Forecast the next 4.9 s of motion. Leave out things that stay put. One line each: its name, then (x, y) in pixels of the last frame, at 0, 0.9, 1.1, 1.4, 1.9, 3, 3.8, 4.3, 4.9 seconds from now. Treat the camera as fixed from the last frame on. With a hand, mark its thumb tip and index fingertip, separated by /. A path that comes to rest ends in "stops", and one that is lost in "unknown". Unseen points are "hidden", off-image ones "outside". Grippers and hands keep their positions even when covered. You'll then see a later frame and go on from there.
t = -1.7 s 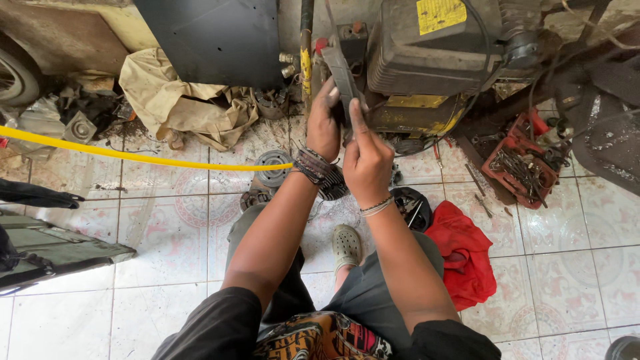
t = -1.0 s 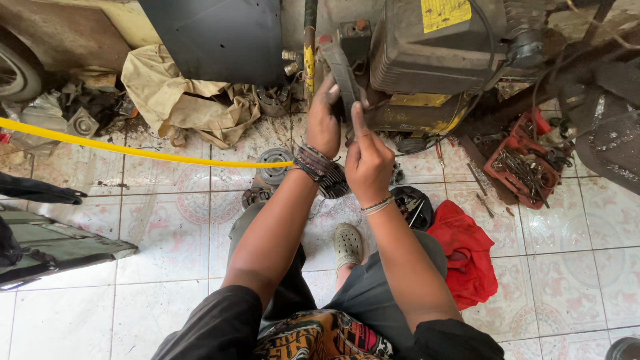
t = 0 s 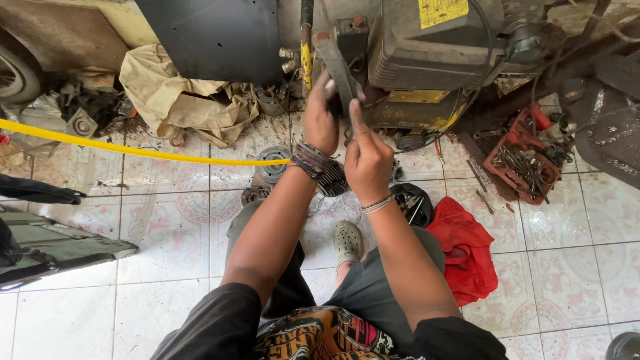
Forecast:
curved gray brake shoe: (339, 72) (326, 76) (334, 81) (346, 75) (352, 83) (341, 83) (350, 79) (343, 77) (339, 75)
thin metal hacksaw blade: (337, 48) (395, 81) (400, 79) (401, 79) (363, 78) (344, 70) (357, 60) (348, 60) (343, 62)
left hand: (333, 90)/(349, 59) (307, 71)/(333, 66) (317, 75)/(345, 71) (337, 87)/(335, 69) (342, 85)/(347, 75) (326, 98)/(333, 64) (347, 88)/(346, 75) (335, 85)/(358, 87) (332, 83)/(336, 66)
right hand: (364, 139)/(356, 110) (387, 131)/(413, 103) (387, 130)/(410, 101) (390, 133)/(407, 106) (380, 131)/(382, 103) (359, 147)/(359, 113) (364, 145)/(366, 104) (362, 150)/(360, 110) (354, 149)/(354, 107)

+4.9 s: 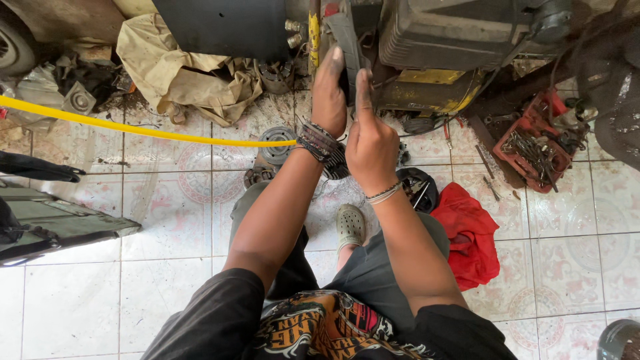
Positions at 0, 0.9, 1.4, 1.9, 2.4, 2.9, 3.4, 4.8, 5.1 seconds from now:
thin metal hacksaw blade: (354, 32) (359, 24) (351, 29) (348, 34) (356, 27) (357, 28) (350, 33) (370, 18) (361, 23)
left hand: (341, 57)/(345, 38) (346, 55)/(349, 42) (337, 52)/(359, 57) (328, 49)/(356, 44) (345, 50)/(362, 36) (348, 57)/(349, 34) (331, 52)/(357, 45) (360, 65)/(360, 45) (353, 56)/(356, 43)
right hand: (363, 130)/(365, 83) (365, 118)/(370, 72) (364, 124)/(362, 80) (360, 129)/(360, 86) (363, 123)/(367, 75) (365, 124)/(368, 76) (359, 128)/(361, 86) (372, 116)/(379, 67) (372, 118)/(372, 74)

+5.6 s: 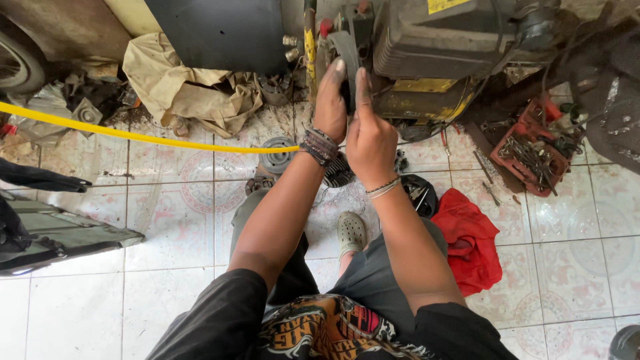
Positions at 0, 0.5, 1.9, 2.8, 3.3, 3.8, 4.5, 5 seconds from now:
curved gray brake shoe: (349, 60) (337, 57) (373, 130) (365, 134) (373, 136) (377, 130) (366, 125) (372, 132)
thin metal hacksaw blade: (354, 35) (343, 45) (381, 112) (372, 127) (377, 123) (381, 126) (371, 131) (377, 125)
left hand: (347, 72)/(348, 50) (328, 60)/(350, 60) (367, 128)/(383, 145) (353, 129)/(380, 152) (360, 129)/(388, 155) (371, 125)/(379, 111) (354, 132)/(361, 98) (366, 136)/(368, 108)
right hand: (363, 125)/(364, 81) (356, 134)/(355, 91) (377, 187)/(385, 162) (371, 196)/(377, 171) (373, 187)/(380, 164) (375, 187)/(382, 164) (369, 192)/(374, 172) (370, 190)/(379, 170)

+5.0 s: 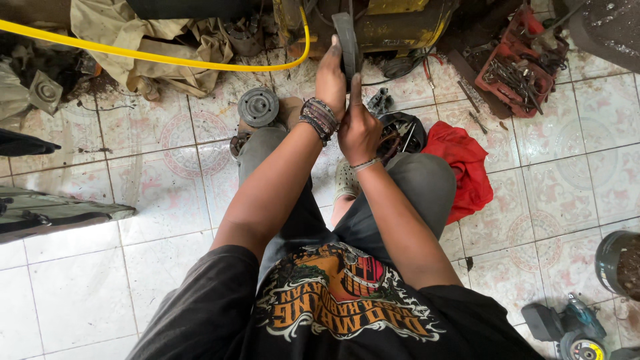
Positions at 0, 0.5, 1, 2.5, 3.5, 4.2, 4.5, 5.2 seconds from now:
curved gray brake shoe: (349, 45) (343, 43) (336, 38) (349, 40) (340, 31) (351, 43) (350, 39) (342, 26)
thin metal hacksaw blade: (353, 32) (346, 37) (343, 43) (353, 23) (343, 14) (355, 20) (356, 24) (349, 34)
left hand: (343, 50)/(342, 17) (331, 45)/(334, 13) (325, 50)/(327, 6) (337, 63)/(347, 15) (329, 38)/(335, 6) (343, 53)/(347, 22) (348, 47)/(347, 15) (333, 43)/(338, 10)
right hand: (355, 112)/(361, 82) (355, 116)/(357, 87) (351, 122)/(354, 95) (359, 114)/(361, 85) (357, 119)/(357, 89) (360, 112)/(363, 81) (358, 111)/(363, 79) (356, 119)/(357, 85)

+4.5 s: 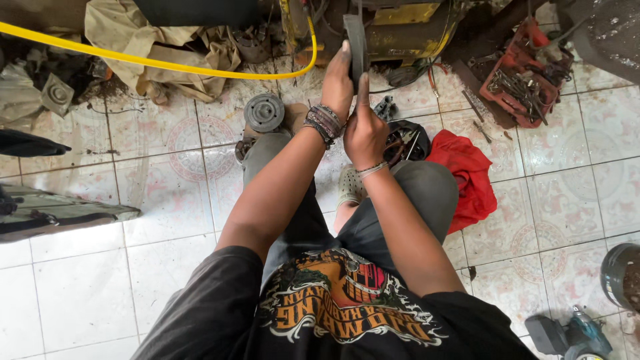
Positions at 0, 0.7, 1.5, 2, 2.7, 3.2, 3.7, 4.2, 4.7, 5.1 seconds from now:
curved gray brake shoe: (356, 47) (348, 34) (344, 42) (358, 49) (352, 46) (346, 44) (350, 43) (357, 51) (343, 45) (346, 47)
thin metal hacksaw blade: (362, 32) (355, 42) (349, 35) (364, 22) (354, 24) (351, 31) (356, 32) (363, 35) (349, 44) (352, 40)
left hand: (354, 55)/(353, 23) (339, 51)/(344, 18) (334, 58)/(338, 21) (352, 59)/(357, 28) (342, 54)/(348, 24) (336, 57)/(339, 23) (341, 58)/(345, 21) (354, 59)/(356, 28) (332, 61)/(337, 16) (338, 55)/(340, 21)
right hand: (363, 117)/(368, 86) (360, 125)/(362, 91) (358, 123)/(360, 94) (360, 117)/(366, 85) (358, 123)/(364, 92) (358, 120)/(360, 89) (362, 118)/(365, 87) (369, 121)/(371, 89) (357, 127)/(361, 100) (360, 126)/(363, 97)

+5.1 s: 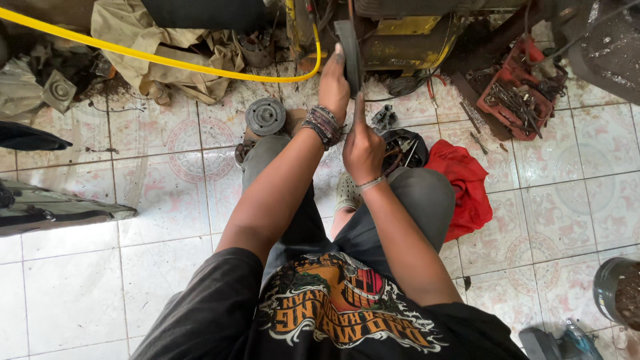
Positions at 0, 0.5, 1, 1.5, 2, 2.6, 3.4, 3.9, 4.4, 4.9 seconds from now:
curved gray brake shoe: (349, 55) (352, 55) (359, 57) (365, 66) (359, 61) (358, 58) (357, 55) (361, 57) (360, 56) (349, 53)
thin metal hacksaw blade: (355, 48) (358, 46) (364, 23) (372, 21) (367, 30) (364, 28) (361, 33) (366, 27) (365, 36) (354, 45)
left hand: (341, 62)/(344, 29) (344, 63)/(348, 32) (351, 66)/(359, 38) (361, 77)/(371, 53) (356, 75)/(364, 50) (353, 66)/(360, 40) (353, 59)/(355, 32) (360, 65)/(360, 41) (356, 64)/(359, 36) (335, 74)/(344, 26)
right hand: (360, 131)/(364, 103) (360, 131)/(364, 100) (362, 122)/(367, 89) (367, 121)/(375, 87) (365, 127)/(370, 91) (363, 123)/(370, 88) (364, 124)/(369, 94) (365, 118)/(372, 88) (366, 122)/(373, 93) (358, 133)/(364, 105)

